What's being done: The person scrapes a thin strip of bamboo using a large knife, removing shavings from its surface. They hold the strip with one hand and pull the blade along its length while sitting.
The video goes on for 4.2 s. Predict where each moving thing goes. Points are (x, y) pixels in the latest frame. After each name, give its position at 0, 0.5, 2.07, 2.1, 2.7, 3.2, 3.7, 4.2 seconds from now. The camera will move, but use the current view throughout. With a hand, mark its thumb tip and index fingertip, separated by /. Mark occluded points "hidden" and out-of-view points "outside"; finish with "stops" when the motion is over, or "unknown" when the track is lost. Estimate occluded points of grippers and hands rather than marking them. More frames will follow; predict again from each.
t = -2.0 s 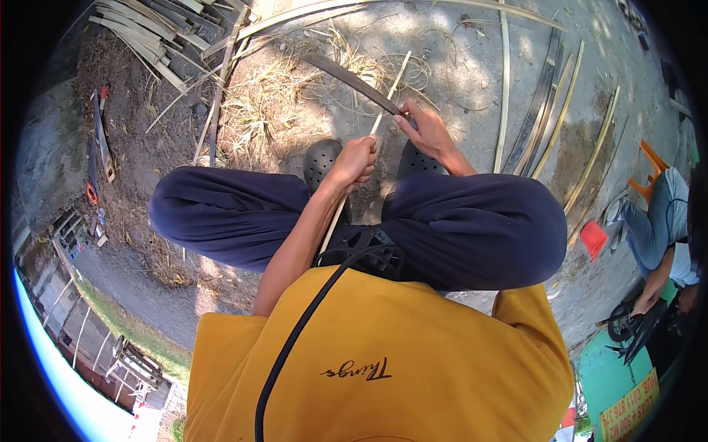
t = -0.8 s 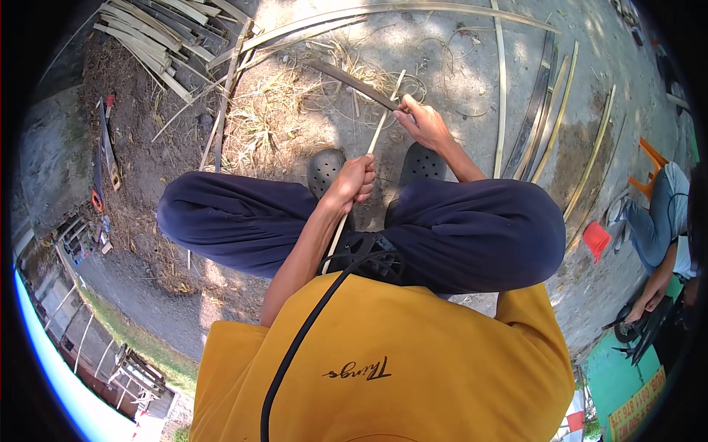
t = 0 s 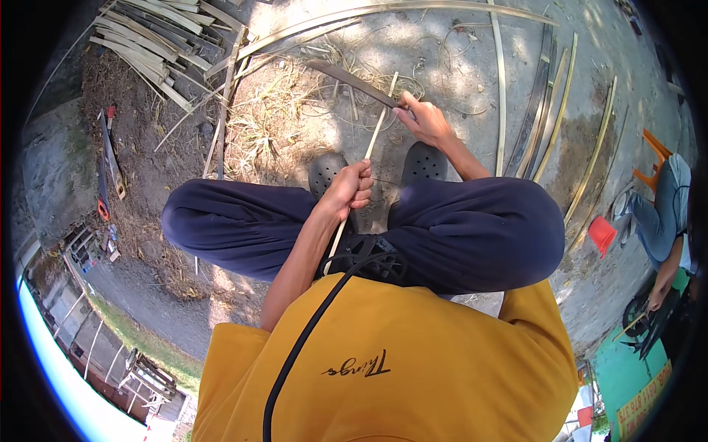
large knife with wooden handle: (365, 87) (365, 107) (339, 112) (338, 110) (331, 95) (327, 99) (329, 96) (336, 90)
thin bamboo strip: (368, 152) (368, 148) (321, 222) (318, 221) (298, 191) (300, 188) (299, 183) (303, 187)
left hand: (367, 156)/(361, 171) (367, 153)/(371, 166) (348, 147)/(347, 150) (345, 146)/(343, 149) (342, 124)/(346, 133) stops
right hand: (395, 109)/(403, 104) (396, 129)/(403, 122) (374, 128)/(379, 120) (373, 126)/(379, 118) (366, 112)/(373, 109) stops

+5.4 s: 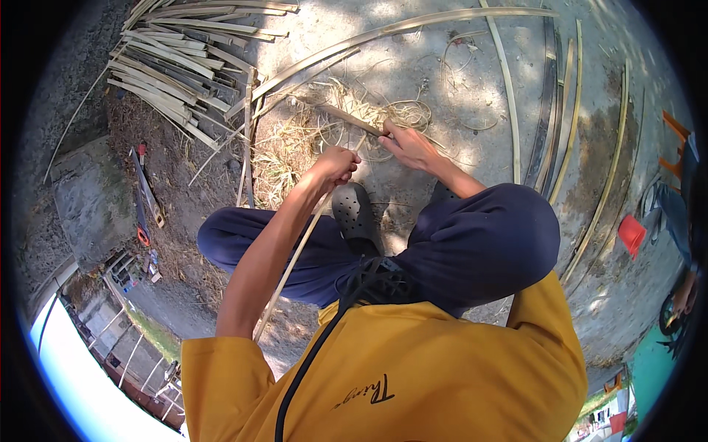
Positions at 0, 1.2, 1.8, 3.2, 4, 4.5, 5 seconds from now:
large knife with wooden handle: (353, 120) (394, 76) (383, 107) (350, 144) (349, 134) (354, 127) (341, 141)
thin bamboo strip: (320, 207) (322, 227) (374, 140) (366, 159) (366, 157) (369, 154) (360, 162)
left hand: (358, 153)/(361, 158) (350, 150)/(356, 159) (378, 131)/(381, 135) (363, 156)/(367, 168) (364, 159)/(367, 170) (363, 158)/(367, 168) (358, 162)/(362, 173)
right hand: (383, 137)/(389, 132) (416, 108)/(423, 103) (418, 140)/(425, 128) (383, 158)/(388, 149) (383, 153)/(389, 147) (383, 145)/(390, 141) (379, 150)/(386, 146)

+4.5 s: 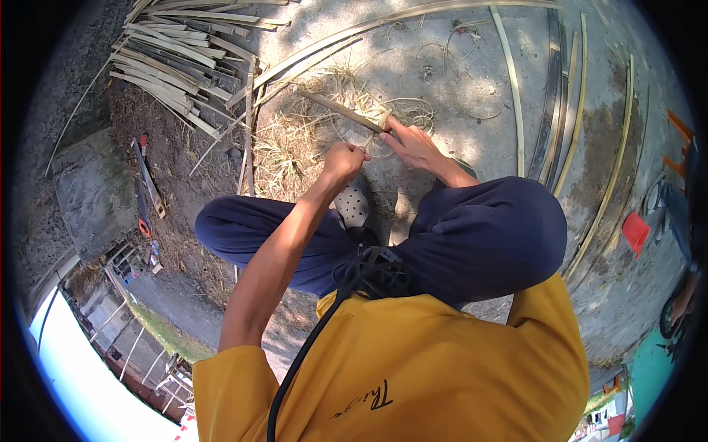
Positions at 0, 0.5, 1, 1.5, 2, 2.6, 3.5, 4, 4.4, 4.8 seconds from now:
large knife with wooden handle: (352, 115) (339, 130) (363, 114) (350, 109) (355, 98) (345, 104) (345, 100) (362, 90) (358, 96) (348, 102)
thin bamboo strip: (367, 143) (358, 151) (361, 142) (326, 229) (326, 221) (310, 211) (297, 209) (300, 207) (296, 207) (291, 205)
left hand: (361, 146)/(365, 157) (356, 151)/(360, 162) (357, 148)/(358, 156) (368, 138)/(368, 139) (365, 136)/(365, 135) (356, 135)/(356, 140) (351, 132)/(349, 135) (353, 129)/(350, 130) (352, 131)/(348, 131) (344, 132)/(339, 133)
right hand: (381, 133)/(387, 129) (377, 138)/(384, 134) (385, 133)/(392, 130) (389, 132)/(389, 123) (387, 127)/(387, 121) (380, 126)/(387, 122) (379, 119)/(387, 115) (388, 114)/(394, 111) (385, 119)/(390, 118) (379, 126)/(386, 122)

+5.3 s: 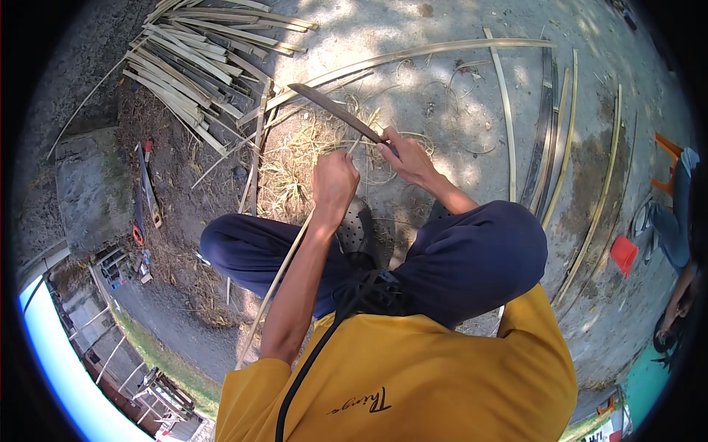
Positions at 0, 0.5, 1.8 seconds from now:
large knife with wooden handle: (348, 118) (366, 130) (415, 126)
thin bamboo strip: (302, 230) (299, 244) (381, 174)
left hand: (350, 155)/(348, 162) (344, 158)/(346, 165) (377, 184)/(383, 186)
right hand: (385, 142)/(391, 137) (393, 153)/(402, 148) (431, 79)/(423, 72)

